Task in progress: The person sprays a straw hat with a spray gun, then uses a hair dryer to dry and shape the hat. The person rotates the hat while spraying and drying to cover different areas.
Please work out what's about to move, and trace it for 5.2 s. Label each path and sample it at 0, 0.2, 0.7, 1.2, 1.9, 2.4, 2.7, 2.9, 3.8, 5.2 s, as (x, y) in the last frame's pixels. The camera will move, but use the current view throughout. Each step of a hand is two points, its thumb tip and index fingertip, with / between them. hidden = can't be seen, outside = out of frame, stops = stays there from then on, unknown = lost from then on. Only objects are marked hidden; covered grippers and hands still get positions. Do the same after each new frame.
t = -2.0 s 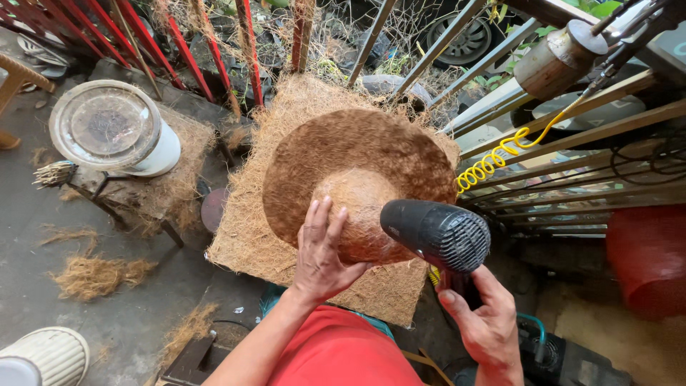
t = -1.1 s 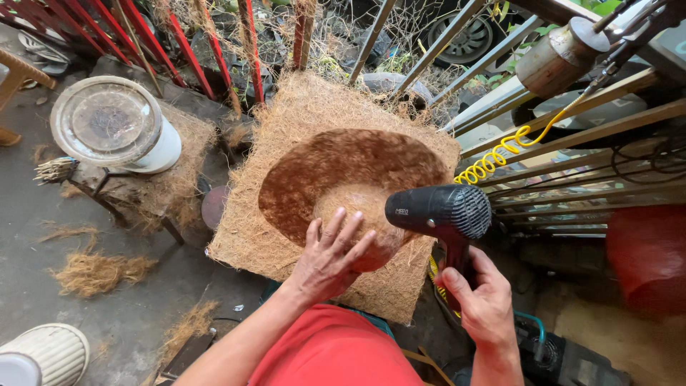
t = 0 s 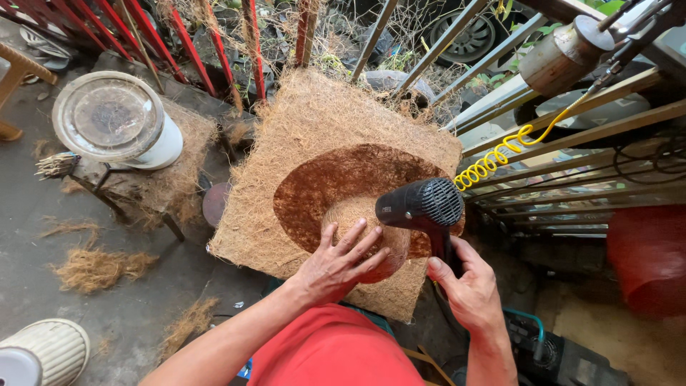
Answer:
brown straw hat: (364, 211) (364, 212) (364, 211) (364, 211) (365, 211) (365, 211) (364, 211) (365, 212) (355, 215) (386, 211)
black hair dryer: (424, 209) (424, 208) (423, 206) (424, 205) (426, 207) (426, 208) (433, 206) (428, 208) (432, 238) (449, 260)
left hand: (354, 272)/(386, 251) (354, 270)/(386, 251) (354, 269)/(386, 249) (352, 267)/(386, 248) (353, 268)/(388, 249) (353, 269)/(387, 249) (351, 270)/(387, 250) (353, 270)/(388, 251) (357, 279)/(356, 224) (366, 260)/(322, 206)
right hand: (431, 260)/(436, 237) (430, 259)/(435, 238) (430, 257)/(434, 235) (430, 255)/(435, 233) (431, 256)/(436, 234) (431, 258)/(437, 235) (438, 257)/(443, 237) (434, 260)/(439, 236) (443, 291)/(447, 267) (450, 316)/(450, 300)

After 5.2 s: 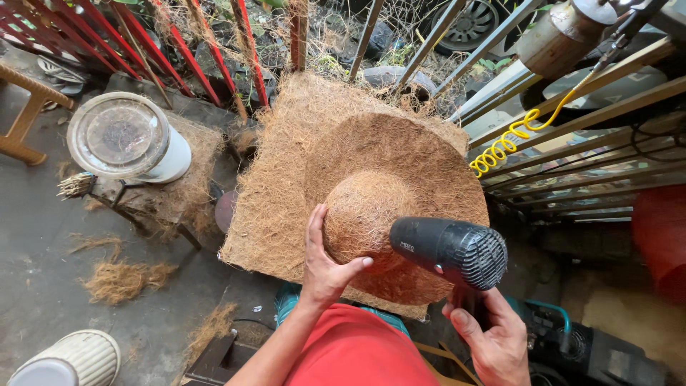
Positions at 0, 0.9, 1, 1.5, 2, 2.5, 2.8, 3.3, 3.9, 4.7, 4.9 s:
black hair dryer: (452, 254) (443, 250) (443, 250) (435, 250) (486, 230) (463, 241) (452, 245) (452, 240) (463, 230) (474, 219) (478, 217)
left hand: (369, 259)/(322, 208) (364, 257)/(318, 207) (364, 257)/(318, 207) (364, 255)/(317, 206) (360, 252)/(316, 207) (348, 243)/(322, 206) (357, 247)/(325, 209) (362, 253)/(327, 213) (361, 256)/(318, 205) (361, 258)/(324, 206) (357, 254)/(322, 207)
right hand: (456, 311)/(455, 295) (449, 306)/(448, 288) (449, 306)/(448, 285) (442, 306)/(443, 290) (490, 286)/(489, 255) (478, 293)/(461, 264) (469, 295)/(461, 266) (465, 290)/(461, 259) (468, 284)/(466, 255) (474, 272)/(474, 257) (477, 269)/(480, 259)

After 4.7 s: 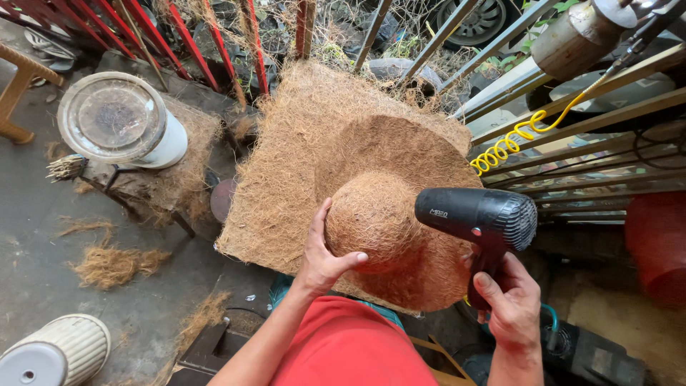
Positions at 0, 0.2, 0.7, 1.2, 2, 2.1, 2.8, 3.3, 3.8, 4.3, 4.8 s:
brown straw hat: (388, 213) (388, 215) (380, 201) (374, 195) (370, 190) (369, 190) (364, 189) (359, 194) (362, 204) (363, 218) (366, 222)
black hair dryer: (481, 221) (485, 219) (464, 226) (457, 227) (430, 237) (425, 239) (424, 234) (422, 236) (436, 222) (428, 216) (422, 218)
left hand: (364, 256)/(327, 200) (360, 251)/(326, 202) (350, 235)/(314, 200) (343, 228)/(310, 199) (352, 234)/(305, 198) (356, 237)/(306, 198) (370, 251)/(323, 200) (377, 262)/(353, 217) (363, 271)/(377, 234) (364, 275)/(389, 246) (364, 280)/(391, 253)
right hand: (479, 274)/(478, 259) (482, 271)/(485, 261) (468, 280)/(469, 263) (463, 281)/(464, 261) (440, 289)/(442, 261) (436, 289)/(437, 268) (434, 286)/(435, 264) (434, 288)/(434, 260) (445, 277)/(446, 258) (435, 267)/(439, 245) (430, 266)/(435, 241)

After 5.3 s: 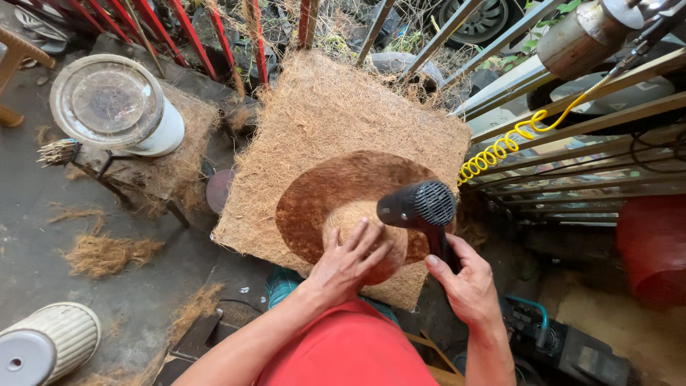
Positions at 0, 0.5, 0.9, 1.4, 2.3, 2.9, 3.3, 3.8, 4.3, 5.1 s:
brown straw hat: (363, 217) (346, 206) (351, 212) (360, 207) (363, 201) (369, 206) (373, 210) (375, 205) (377, 204) (382, 209)
black hair dryer: (421, 210) (440, 216) (436, 218) (431, 222) (443, 221) (447, 220) (450, 219) (462, 215) (514, 214) (520, 215)
left hand: (361, 275)/(390, 243) (354, 264)/(354, 204) (356, 257)/(336, 199) (343, 233)/(306, 196) (330, 222)/(300, 199) (332, 226)/(306, 204) (339, 233)/(311, 208) (350, 243)/(310, 206) (355, 247)/(311, 206) (357, 243)/(316, 203)
right hand: (429, 257)/(435, 234) (444, 266)/(449, 244) (441, 267)/(445, 245) (439, 273)/(444, 248) (446, 274)/(452, 249) (448, 271)/(452, 250) (449, 270)/(455, 246) (458, 265)/(460, 250) (495, 260)/(501, 243) (501, 263)/(507, 243)

